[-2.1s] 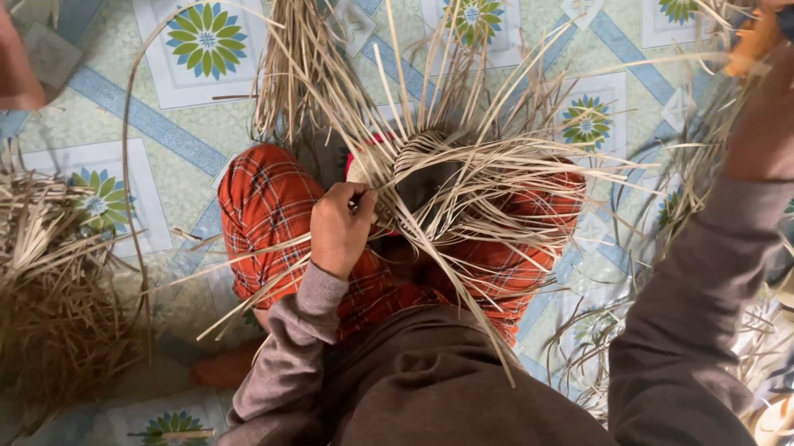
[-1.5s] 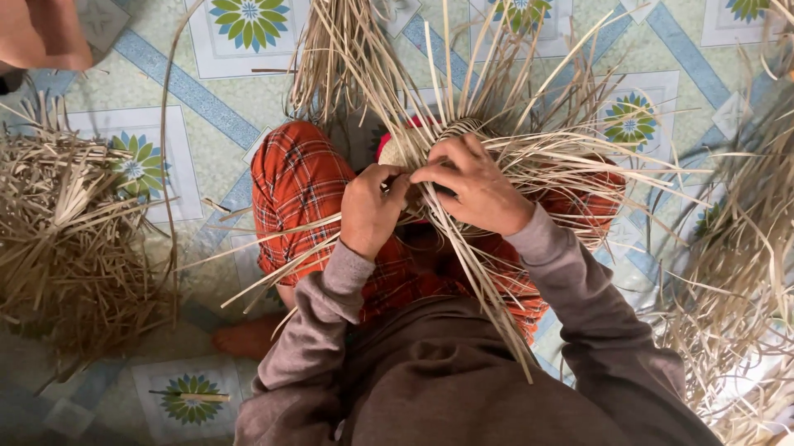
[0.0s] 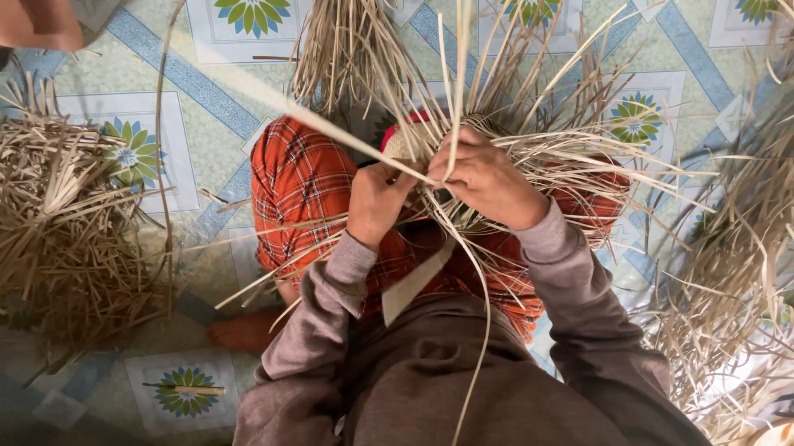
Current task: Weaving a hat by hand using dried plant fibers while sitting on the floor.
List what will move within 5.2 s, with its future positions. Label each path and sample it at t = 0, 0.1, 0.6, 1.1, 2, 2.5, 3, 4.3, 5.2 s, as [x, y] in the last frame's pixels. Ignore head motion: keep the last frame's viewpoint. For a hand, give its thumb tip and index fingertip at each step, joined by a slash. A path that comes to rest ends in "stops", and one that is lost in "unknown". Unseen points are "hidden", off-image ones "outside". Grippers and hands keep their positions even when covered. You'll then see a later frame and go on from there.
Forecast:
partly woven straw hat: [447, 161] [445, 160] [451, 159] [450, 158] [456, 156] [467, 151] [471, 158] [458, 137] [458, 137]
left hand: [413, 169]/[412, 179] [414, 165]/[415, 175] [419, 166]/[415, 167] [419, 158]/[418, 175] [420, 154]/[415, 181] [431, 155]/[420, 178] [431, 161]/[416, 178] [564, 281]/[586, 277] [566, 259]/[567, 247]
right hand: [428, 184]/[429, 179] [430, 173]/[430, 170] [428, 162]/[438, 158] [431, 158]/[436, 157] [447, 189]/[446, 194] [445, 192]/[452, 210] [469, 209]/[465, 222] [568, 263]/[571, 262] outside

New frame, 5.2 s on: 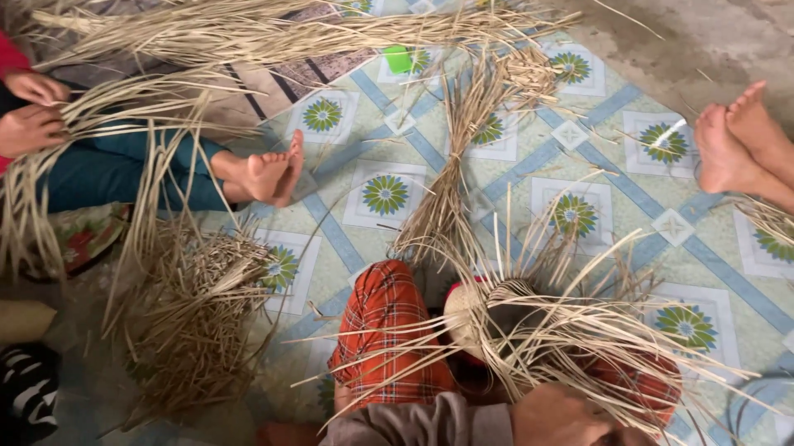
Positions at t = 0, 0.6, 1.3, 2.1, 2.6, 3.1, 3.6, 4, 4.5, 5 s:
partly woven straw hat: [499, 316] [499, 316] [499, 316] [499, 316] [502, 318] [511, 318] [514, 320] [515, 321] [512, 320] [509, 318]
left hand: [601, 436]/[603, 426] outside [500, 337]/[513, 307] [301, 282]/[295, 270] [456, 327]/[452, 312] [491, 311]/[490, 322] [494, 312]/[490, 326] [487, 315]/[470, 323] [472, 321]/[471, 321] [471, 319]/[477, 321]
right hand: [720, 121]/[738, 126] [711, 129]/[728, 125] outside/[526, 443] [546, 404]/[533, 387] [511, 341]/[506, 336] [501, 327]/[503, 303] [501, 328]/[496, 322] [440, 347]/[444, 350] [434, 370]/[436, 375] [500, 330]/[483, 320]

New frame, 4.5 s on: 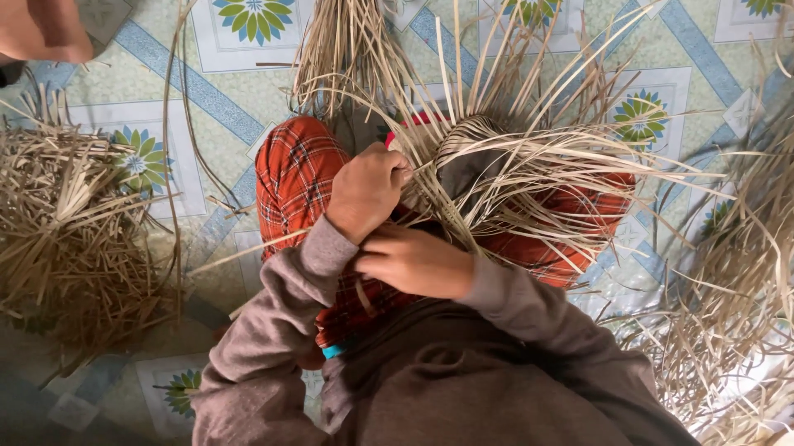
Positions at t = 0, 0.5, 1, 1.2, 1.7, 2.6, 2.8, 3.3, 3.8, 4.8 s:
left hand: [403, 171]/[403, 170] [403, 172]/[410, 171] [409, 172]/[409, 167] [405, 170]/[411, 168] [409, 169]/[417, 169] [416, 168]/[416, 166] [413, 166]/[414, 169] [417, 161]/[412, 173] [423, 166]/[408, 177] [436, 152]/[412, 180]
right hand: [365, 256]/[369, 260] [439, 179]/[417, 174] [413, 168]/[422, 160] [420, 169]/[423, 171] [419, 171]/[427, 167] [418, 162]/[433, 158] [427, 180]/[433, 180] [430, 166]/[434, 168] [419, 146]/[427, 153] [441, 142]/[436, 123]

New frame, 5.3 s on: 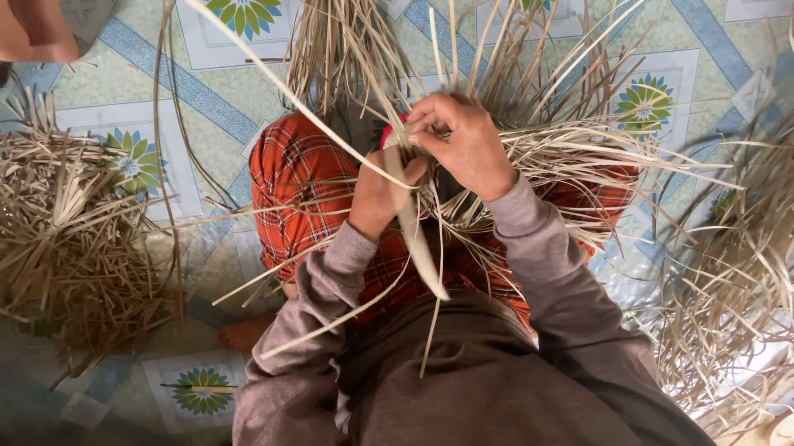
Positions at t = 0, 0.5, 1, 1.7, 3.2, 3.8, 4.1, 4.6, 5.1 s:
partly woven straw hat: [444, 156] [444, 156] [446, 157] [452, 157] [466, 160] [461, 159] [452, 163] [449, 157] [457, 156]
left hand: [430, 158]/[419, 181] [425, 154]/[413, 178] [426, 154]/[414, 177] [427, 156]/[419, 169] [437, 146]/[421, 165] [395, 135]/[402, 152] [389, 126]/[389, 128] [383, 119]/[396, 133] [397, 131]/[396, 138]
right hand: [408, 138]/[413, 123] [431, 177]/[437, 178] [451, 161]/[459, 154] [437, 130]/[463, 140] [469, 267]/[466, 271] [481, 171]/[486, 161] [481, 180]/[486, 172] [475, 178]/[485, 179] [476, 175]/[481, 171]

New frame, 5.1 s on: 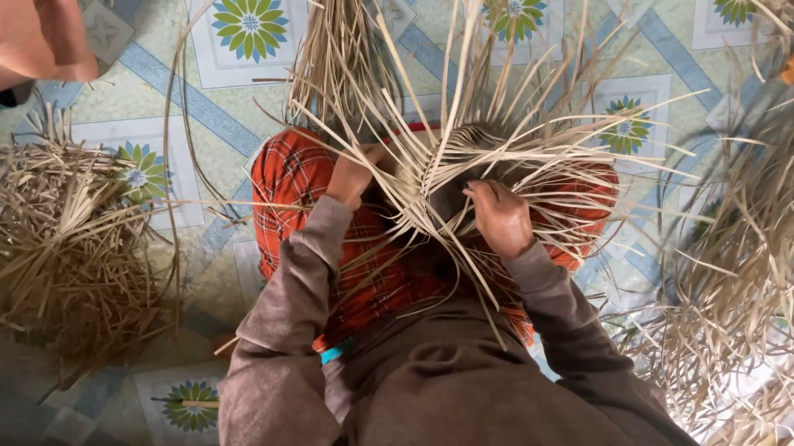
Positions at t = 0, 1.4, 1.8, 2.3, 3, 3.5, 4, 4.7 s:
partly woven straw hat: [449, 171] [428, 169] stops
left hand: [392, 146]/[391, 154] [406, 199]/[389, 191] [411, 202]/[404, 209] [416, 200]/[410, 196] [406, 191]/[391, 218] [400, 219]/[393, 212] [389, 215]/[388, 214] [375, 217]/[377, 215]
right hand: [467, 189]/[472, 185] [421, 228]/[419, 225] [397, 173]/[398, 170] [413, 196]/[407, 187] [365, 269]/[360, 269] [328, 305]/[333, 310] [429, 218]/[409, 204] [413, 206]/[402, 203]

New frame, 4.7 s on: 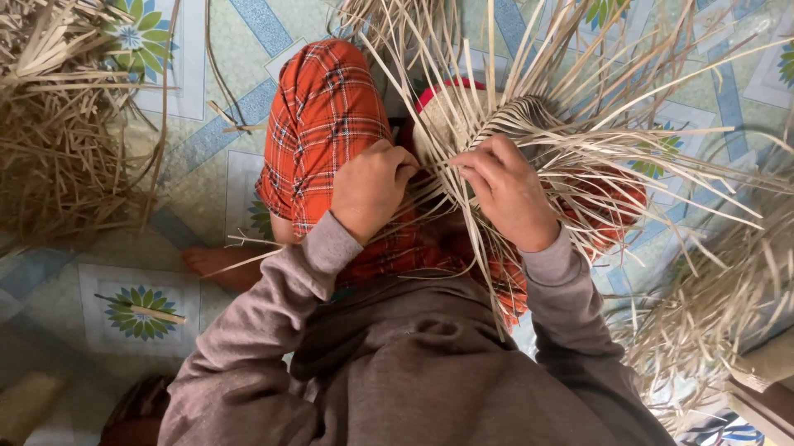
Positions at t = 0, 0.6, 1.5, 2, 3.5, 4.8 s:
left hand: [409, 170]/[410, 168] [441, 174]/[430, 169] [433, 168]/[432, 171] [435, 168]/[431, 170] [435, 171]/[433, 169] [447, 166]/[440, 174]
right hand: [462, 170]/[452, 163] [468, 176]/[450, 157] [468, 179]/[461, 140] [457, 160]/[449, 156] [445, 171]/[466, 169] [458, 166]/[462, 167]

